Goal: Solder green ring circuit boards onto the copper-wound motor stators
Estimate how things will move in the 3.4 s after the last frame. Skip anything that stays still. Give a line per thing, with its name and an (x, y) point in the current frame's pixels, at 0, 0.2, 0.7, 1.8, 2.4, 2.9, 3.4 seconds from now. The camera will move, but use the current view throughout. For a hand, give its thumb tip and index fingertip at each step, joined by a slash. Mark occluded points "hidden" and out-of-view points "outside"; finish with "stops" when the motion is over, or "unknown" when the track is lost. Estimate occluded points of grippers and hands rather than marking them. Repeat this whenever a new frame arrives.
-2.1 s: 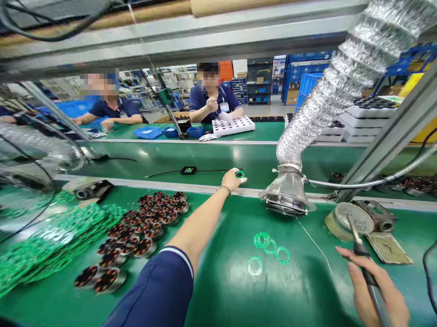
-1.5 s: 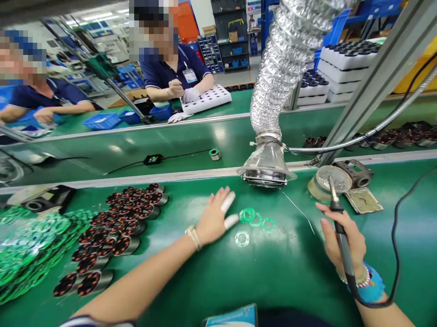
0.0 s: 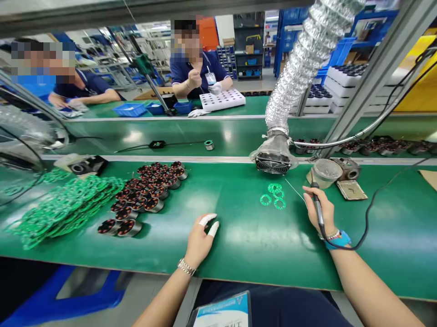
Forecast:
soldering iron: (318, 207) (318, 209) (318, 209) (318, 209) (323, 211) (321, 207) (318, 197)
left hand: (217, 222)/(216, 215) (238, 238)/(238, 219) (271, 261)/(271, 234) (200, 255)/(211, 239) (225, 244)/(213, 256) (237, 170)/(239, 164) (254, 141)/(255, 137)

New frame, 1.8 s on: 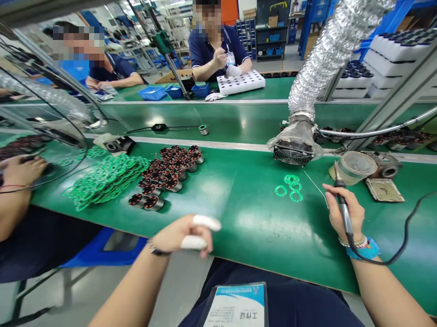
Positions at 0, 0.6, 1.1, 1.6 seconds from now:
soldering iron: (343, 207) (348, 210) (345, 206) (342, 194)
left hand: (214, 237)/(225, 223) (238, 230)/(226, 240) (253, 159)/(255, 153) (272, 129)/(273, 125)

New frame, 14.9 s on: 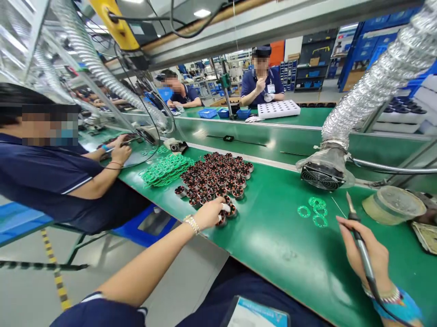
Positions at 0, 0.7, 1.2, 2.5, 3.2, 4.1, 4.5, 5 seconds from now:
soldering iron: (361, 245) (325, 247) (327, 249) (310, 257) (305, 255) (318, 262) (318, 270) (327, 268)
copper-wound motor stator: (230, 210) (225, 214) (253, 237) (256, 232) (252, 239) (273, 247) (282, 256) (275, 240)
green ring circuit board: (320, 221) (315, 230) (312, 236) (298, 247) (302, 244) (298, 249) (299, 247) (300, 243)
left hand: (218, 213)/(230, 210) (229, 221)/(227, 216) (252, 246)/(244, 230) (262, 240)/(259, 223) (251, 253)/(256, 227) (275, 264)/(277, 240) (288, 276)/(288, 252) (277, 254)/(285, 239)
right hand: (341, 230)/(343, 220) (322, 240)/(310, 229) (318, 243)/(310, 231) (303, 256)/(295, 244) (302, 255)/(292, 246) (301, 258)/(301, 248) (302, 262)/(303, 256) (313, 259)/(308, 256)

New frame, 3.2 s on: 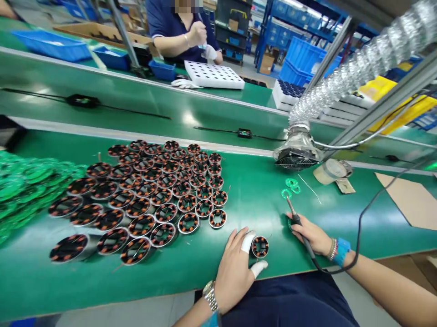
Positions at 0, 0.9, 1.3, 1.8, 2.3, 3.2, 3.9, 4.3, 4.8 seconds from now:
soldering iron: (302, 233) (325, 237) (326, 242) (328, 237) (332, 230) (330, 230) (334, 227) (332, 233) (332, 225)
copper-wound motor stator: (259, 247) (291, 246) (302, 250) (285, 237) (284, 232) (282, 231) (282, 232) (283, 232) (295, 236)
green ring circuit board: (292, 223) (299, 232) (298, 229) (295, 225) (295, 225) (295, 225) (295, 225) (295, 225) (305, 225)
left hand: (263, 262)/(258, 232) (300, 261)/(288, 236) (314, 264)/(301, 242) (289, 248)/(292, 230) (291, 242)/(289, 225) (288, 241)/(288, 224) (287, 241)/(288, 224) (288, 241)/(287, 224) (300, 261)/(292, 221)
right hand: (297, 233)/(290, 231) (312, 240)/(312, 233) (314, 244)/(316, 239) (318, 235)/(314, 235) (320, 230)/(316, 226) (320, 232)/(315, 228) (322, 227)/(318, 221) (320, 230)/(315, 226) (318, 224)/(318, 216)

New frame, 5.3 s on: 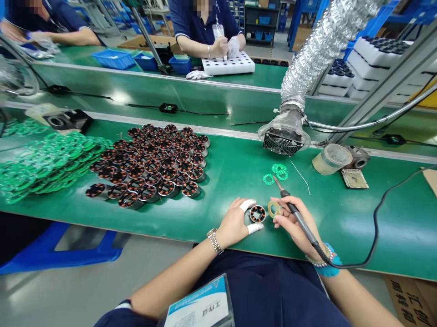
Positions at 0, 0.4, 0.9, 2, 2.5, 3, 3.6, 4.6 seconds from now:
soldering iron: (296, 213) (288, 207) (283, 204) (282, 210) (284, 208) (281, 204) (276, 215) (276, 214)
green ring circuit board: (274, 209) (268, 210) (265, 203) (258, 211) (256, 213) stops
left hand: (264, 228)/(259, 205) (262, 226)/(259, 204) (263, 225)/(258, 206) (256, 222)/(255, 197) (259, 223)/(258, 206) (259, 224)/(258, 205) (261, 224)/(258, 207) (255, 213)/(253, 214)
right hand: (277, 216)/(281, 202) (273, 219)/(275, 201) (262, 211)/(267, 194) (265, 221)/(264, 201) (267, 214)/(266, 200) (266, 203)/(265, 195) (262, 218)/(261, 206) (261, 215)/(258, 205)

